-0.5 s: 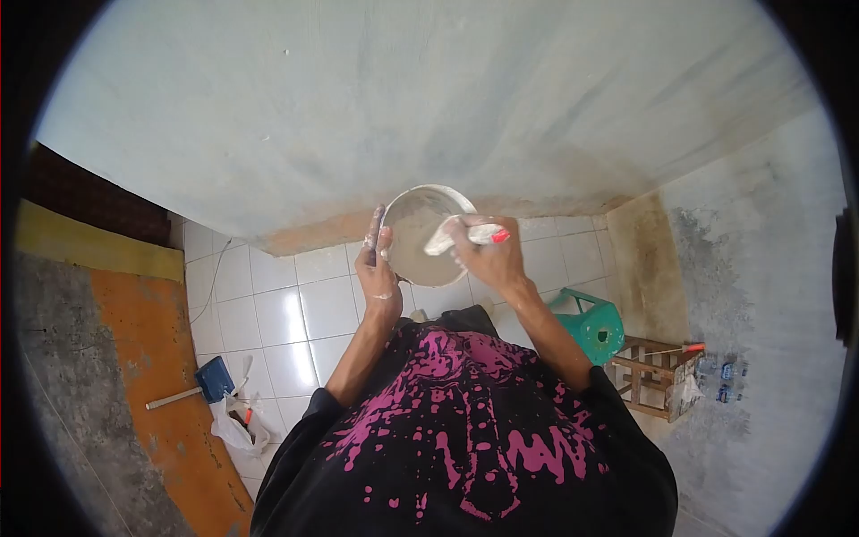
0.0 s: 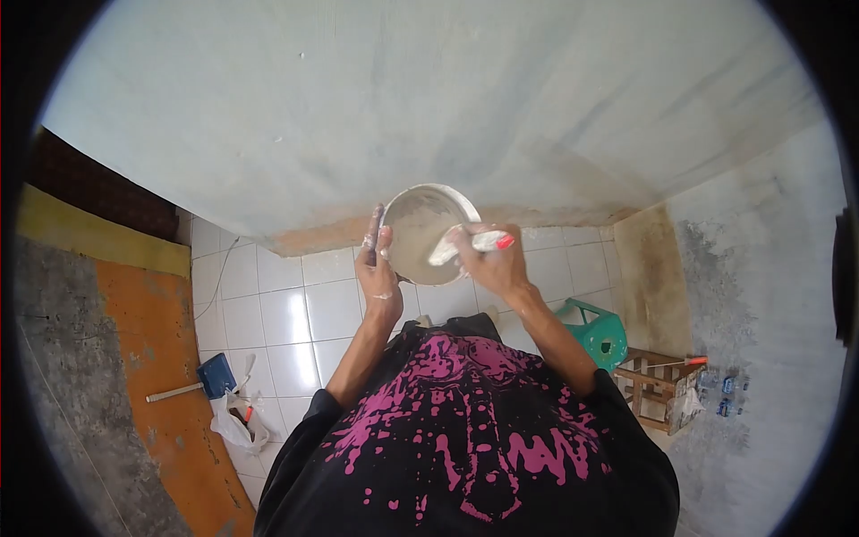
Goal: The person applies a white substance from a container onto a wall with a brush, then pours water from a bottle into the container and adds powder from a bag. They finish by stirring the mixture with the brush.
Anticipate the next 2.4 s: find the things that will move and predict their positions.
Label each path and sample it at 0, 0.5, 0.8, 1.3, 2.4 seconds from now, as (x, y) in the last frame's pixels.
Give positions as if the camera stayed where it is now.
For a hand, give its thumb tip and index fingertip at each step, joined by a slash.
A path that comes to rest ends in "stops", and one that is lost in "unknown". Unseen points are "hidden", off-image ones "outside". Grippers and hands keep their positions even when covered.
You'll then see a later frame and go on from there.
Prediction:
right hand: (456, 233)/(460, 248) (455, 237)/(458, 245) (454, 235)/(449, 246) (447, 223)/(455, 240) (449, 228)/(450, 232)

